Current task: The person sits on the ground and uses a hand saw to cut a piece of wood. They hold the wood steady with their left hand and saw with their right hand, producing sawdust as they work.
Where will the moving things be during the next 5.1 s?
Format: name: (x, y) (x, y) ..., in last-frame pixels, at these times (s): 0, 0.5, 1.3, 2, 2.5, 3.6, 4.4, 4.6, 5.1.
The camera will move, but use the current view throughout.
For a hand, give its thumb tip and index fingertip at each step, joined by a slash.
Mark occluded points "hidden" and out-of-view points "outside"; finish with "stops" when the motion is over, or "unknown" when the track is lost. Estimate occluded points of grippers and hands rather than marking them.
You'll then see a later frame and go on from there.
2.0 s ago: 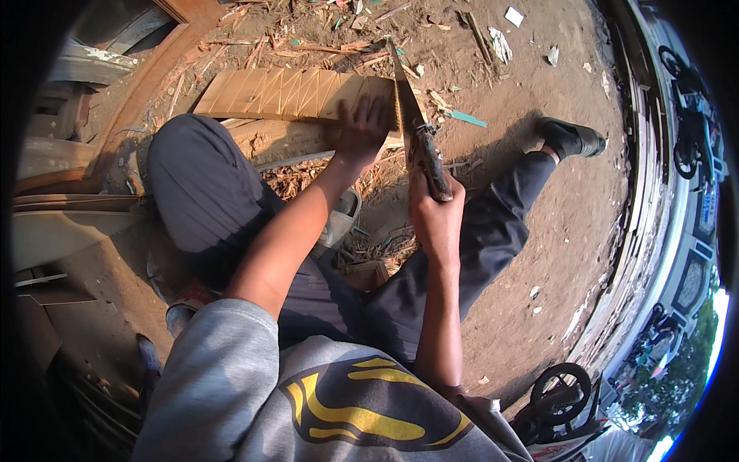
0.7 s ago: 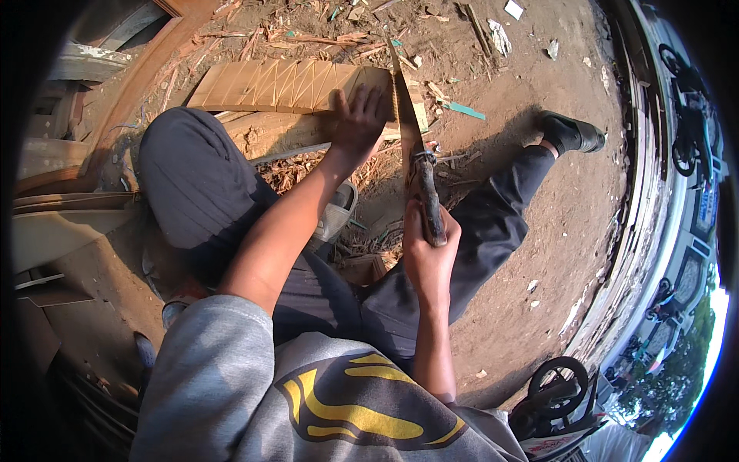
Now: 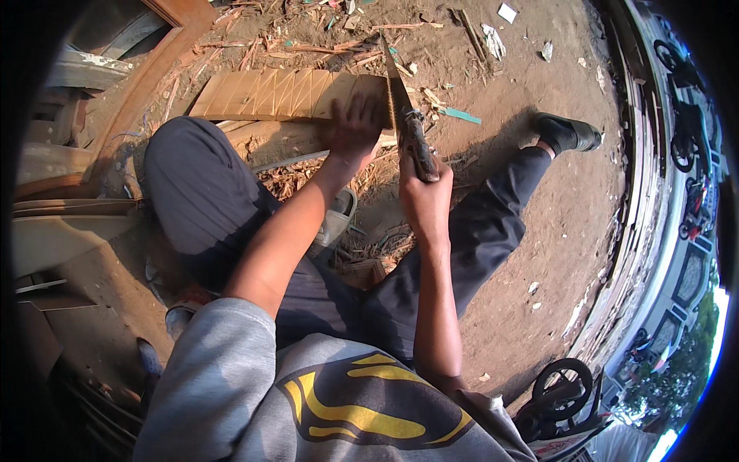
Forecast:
hand saw with dark handle: (408, 110) (408, 105) (409, 131) (404, 121) (404, 119) (412, 173) (405, 102) (409, 167) (411, 177)
right hand: (409, 166)/(409, 182) (412, 164)/(409, 181) (409, 190)/(408, 202) (406, 184)/(405, 198) (404, 182)/(404, 197) (407, 236)/(404, 247) (403, 156)/(402, 173) (406, 235)/(404, 238) (407, 246)/(405, 252)

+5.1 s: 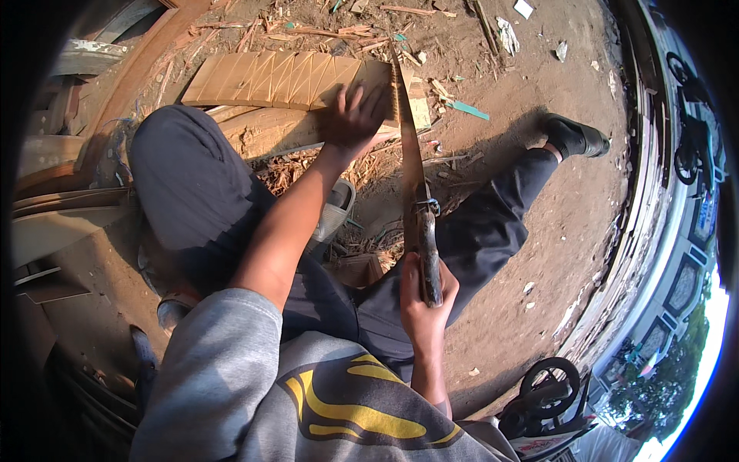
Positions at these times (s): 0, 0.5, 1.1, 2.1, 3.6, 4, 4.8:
hand saw with dark handle: (416, 177) (416, 171) (412, 170) (413, 172) (416, 168) (412, 174) (409, 99)
right hand: (408, 250)/(405, 256) (408, 244)/(405, 247) (405, 240)/(403, 250) (406, 240)/(403, 248) (411, 237)/(407, 245) (405, 244)/(402, 252) (406, 155)/(407, 175)

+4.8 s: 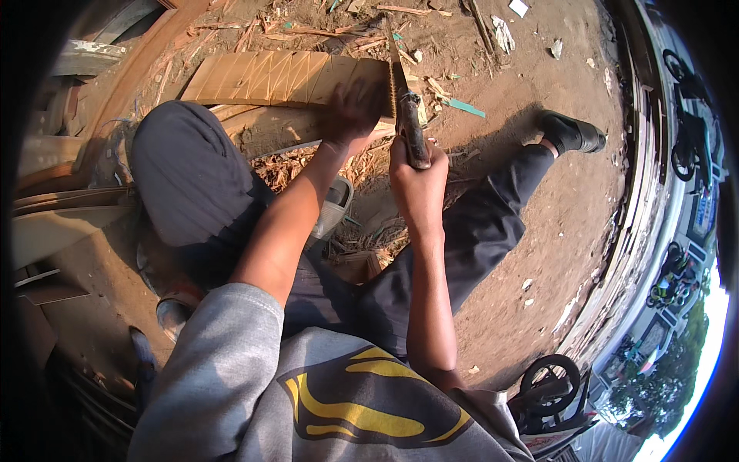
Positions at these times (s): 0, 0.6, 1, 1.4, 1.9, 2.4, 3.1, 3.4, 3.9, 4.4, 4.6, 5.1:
hand saw with dark handle: (405, 96) (409, 133) (406, 98) (407, 97) (405, 95) (406, 94) (527, 182) (505, 162) (510, 163) (425, 137) (430, 141) (424, 145)
wooden board with zigzag grooves: (291, 79) (285, 79) (288, 78) (290, 78) (289, 78) (289, 78) (307, 85) (310, 84) (318, 96) (294, 123) stops
left hand: (385, 131)/(384, 90) (384, 125)/(381, 89) (384, 125)/(382, 87) (379, 116)/(383, 89) (378, 112)/(384, 88) (386, 128)/(383, 90) (300, 126)/(342, 57) (299, 120)/(345, 58) (343, 136)/(363, 56) (335, 152)/(337, 75) (338, 148)/(343, 74) (341, 146)/(349, 73)
right hand: (402, 152)/(404, 171) (407, 199)/(404, 212) (406, 163)/(406, 182) (408, 158)/(407, 178) (406, 159)/(407, 177) (405, 153)/(405, 172) (521, 238)/(512, 245) (505, 225)/(497, 236) (491, 226)/(481, 232) (416, 205)/(413, 209) (419, 207)/(417, 210) (415, 212)/(414, 218)

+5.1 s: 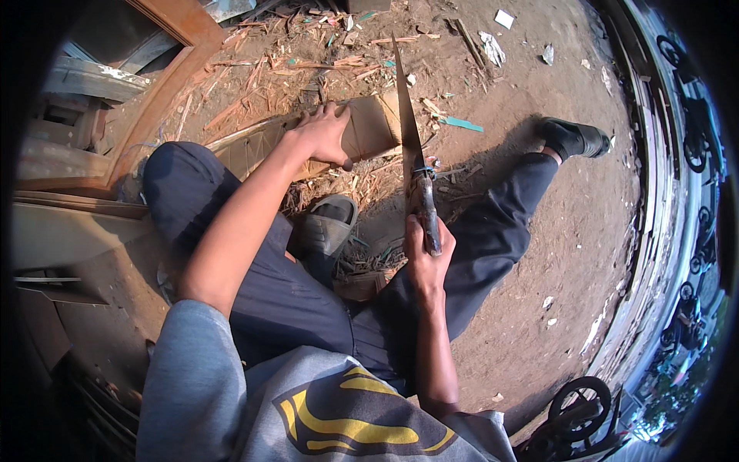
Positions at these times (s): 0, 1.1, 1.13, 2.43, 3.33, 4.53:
hand saw with dark handle: (415, 156) (403, 165) (402, 166) (396, 151) (394, 147) (392, 145)
left hand: (345, 167)/(348, 100) (370, 150)/(378, 115) (374, 154)/(381, 115) (370, 156)/(385, 107) (371, 155)/(383, 110) (370, 150)/(384, 111)
right hand: (411, 221)/(412, 228) (395, 234)/(395, 244) (395, 235)/(395, 245) (393, 218)/(393, 228) (393, 210)/(393, 224) (386, 209)/(387, 223)

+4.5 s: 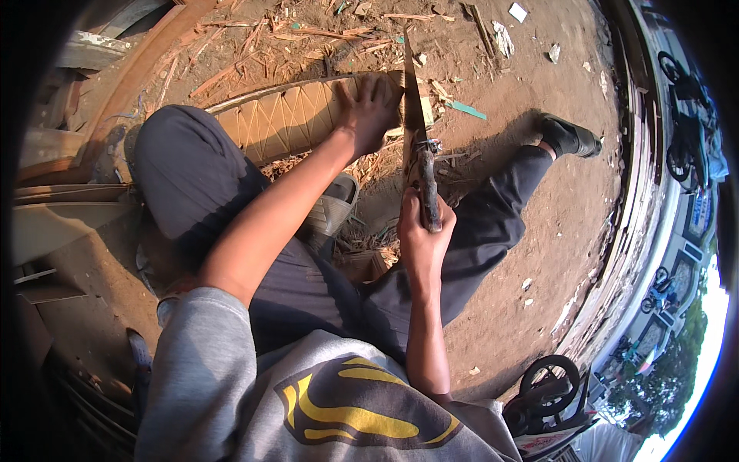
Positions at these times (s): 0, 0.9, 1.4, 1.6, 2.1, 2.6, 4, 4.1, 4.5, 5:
hand saw with dark handle: (417, 133) (417, 129) (415, 127) (412, 147) (417, 149) (416, 122) (415, 125) (411, 144) (413, 132) (413, 143)
right hand: (406, 198)/(405, 211) (410, 193)/(408, 209) (407, 193)/(405, 206) (402, 221)/(400, 232) (399, 217)/(400, 225) (407, 190)/(405, 203) (406, 185)/(407, 199) (402, 212)/(403, 226) (405, 196)/(403, 210) (405, 208)/(405, 224)

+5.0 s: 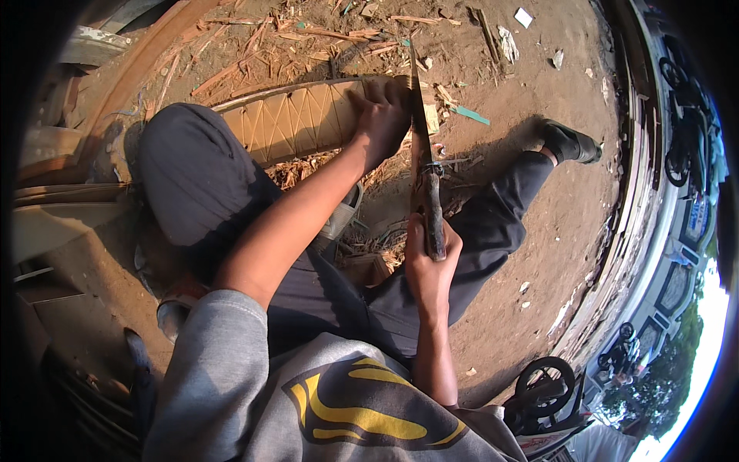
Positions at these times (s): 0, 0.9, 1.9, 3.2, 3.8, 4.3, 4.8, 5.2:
hand saw with dark handle: (423, 151) (424, 145) (421, 151) (424, 147) (424, 114) (426, 105) (426, 97) (423, 121)
left hand: (390, 121)/(394, 92) (388, 124)/(394, 94) (388, 119)/(394, 90) (392, 123)/(391, 88) (395, 147)/(400, 89) (397, 146)/(400, 91) (397, 145)/(399, 87) (401, 141)/(401, 88)
right hand: (414, 217)/(413, 232) (414, 210)/(413, 230) (412, 216)/(412, 230) (415, 211)/(414, 228) (419, 170)/(418, 189) (419, 161)/(417, 179) (420, 149)/(420, 169) (416, 181)/(415, 200)

